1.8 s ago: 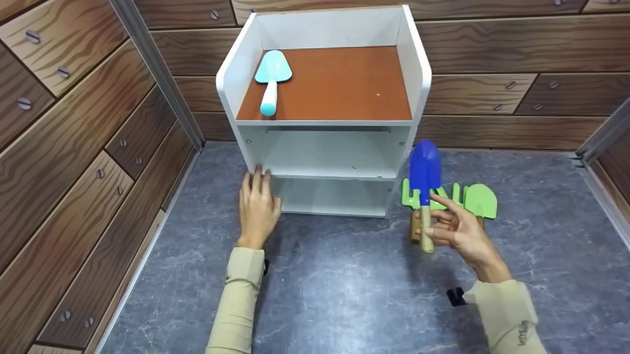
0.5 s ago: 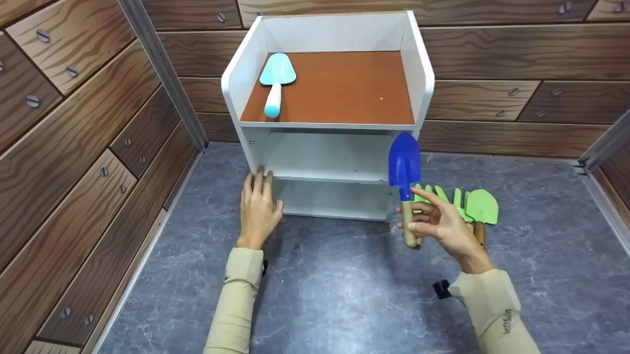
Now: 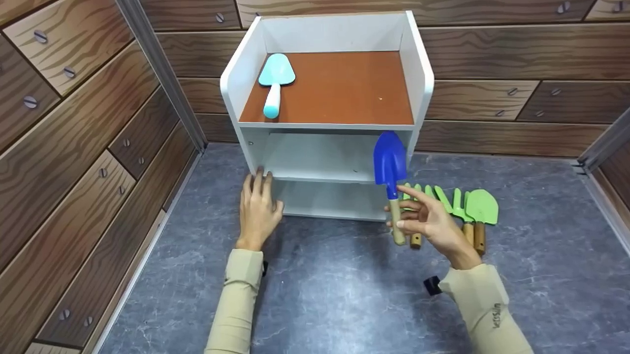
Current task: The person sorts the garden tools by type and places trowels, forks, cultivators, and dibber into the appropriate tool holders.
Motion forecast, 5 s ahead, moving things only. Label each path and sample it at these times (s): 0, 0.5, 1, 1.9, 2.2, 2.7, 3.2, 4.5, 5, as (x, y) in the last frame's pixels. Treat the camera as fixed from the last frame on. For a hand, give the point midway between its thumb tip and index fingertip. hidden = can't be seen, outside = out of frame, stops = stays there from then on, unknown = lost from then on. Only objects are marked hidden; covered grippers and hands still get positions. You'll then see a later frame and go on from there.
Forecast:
blue trowel with light wooden handle: (391, 181) (379, 177) (367, 169) (353, 145) (349, 141) (343, 136) (339, 133) (321, 103) (322, 89)
right hand: (403, 208) (392, 206) (382, 196) (367, 176) (365, 171) (361, 168) (355, 165) (339, 123) (331, 103)

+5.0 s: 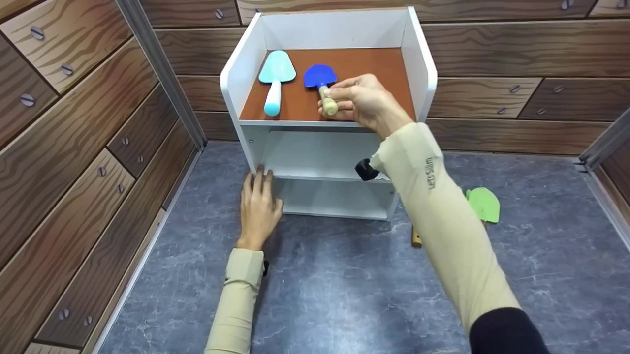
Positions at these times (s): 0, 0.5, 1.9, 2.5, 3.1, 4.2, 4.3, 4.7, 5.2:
right hand: (332, 100) (331, 92) (356, 102) (373, 117) (383, 135) (403, 167) (403, 168) (411, 173) (423, 181)

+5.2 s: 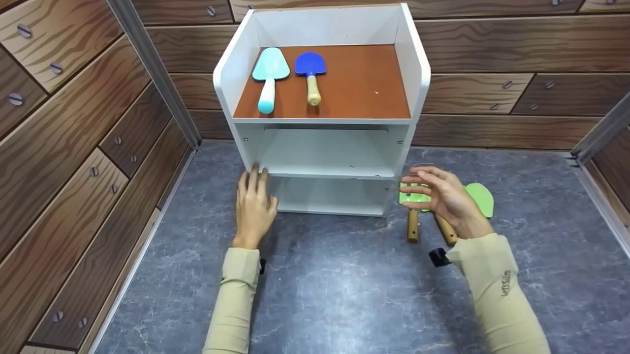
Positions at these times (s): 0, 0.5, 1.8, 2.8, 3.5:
right hand: (418, 177) (431, 185) (460, 194) (475, 204) (487, 209)

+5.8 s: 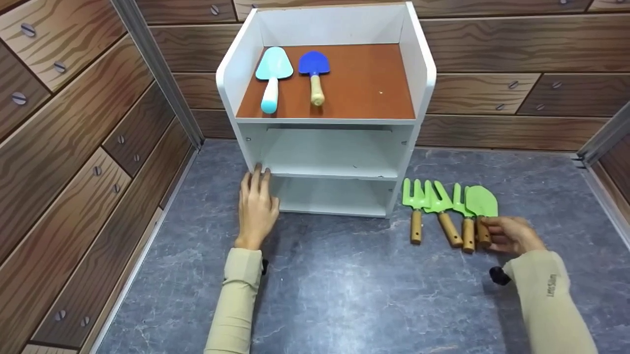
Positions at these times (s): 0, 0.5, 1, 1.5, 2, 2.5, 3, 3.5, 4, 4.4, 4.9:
green trowel with brown wooden handle: (482, 214) (481, 214) (482, 213) (483, 210) (480, 204) (471, 201) (463, 202) (458, 201) (450, 199) (446, 197) (440, 196)
right hand: (484, 225) (482, 227) (488, 226) (484, 223) (484, 218) (476, 217) (470, 218) (465, 217) (458, 216) (453, 213) (448, 211)

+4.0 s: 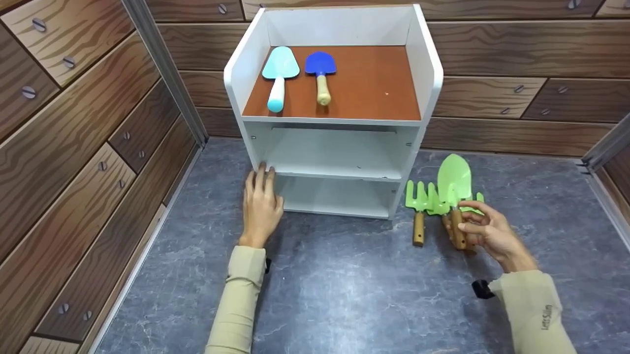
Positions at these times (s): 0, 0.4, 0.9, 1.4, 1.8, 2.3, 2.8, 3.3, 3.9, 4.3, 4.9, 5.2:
green trowel with brown wooden handle: (455, 201) (451, 198) (444, 197) (438, 194) (434, 191) (428, 189) (418, 187) (408, 182) (400, 175) (397, 171) (389, 155) (385, 148)
right hand: (461, 219) (456, 216) (451, 214) (445, 210) (440, 207) (435, 206) (426, 204) (418, 199) (412, 193) (409, 191) (402, 177) (398, 169)

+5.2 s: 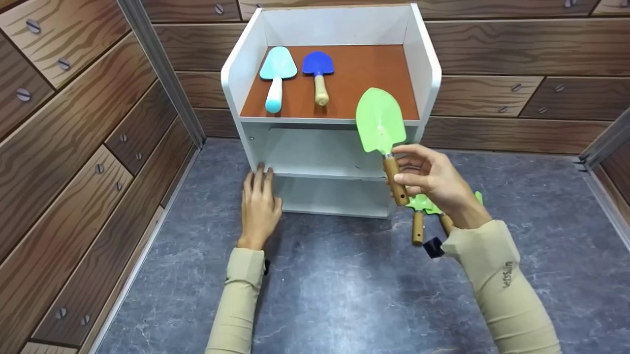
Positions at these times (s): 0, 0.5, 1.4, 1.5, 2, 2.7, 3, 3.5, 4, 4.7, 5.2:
green trowel with brown wooden handle: (384, 148) (379, 134) (377, 119) (375, 119) (369, 106) (367, 89) (367, 80) (368, 76) (361, 77) stops
right hand: (397, 169) (393, 156) (392, 141) (391, 139) (385, 125) (378, 104) (373, 93) (375, 86) (377, 85) (376, 91) (362, 91)

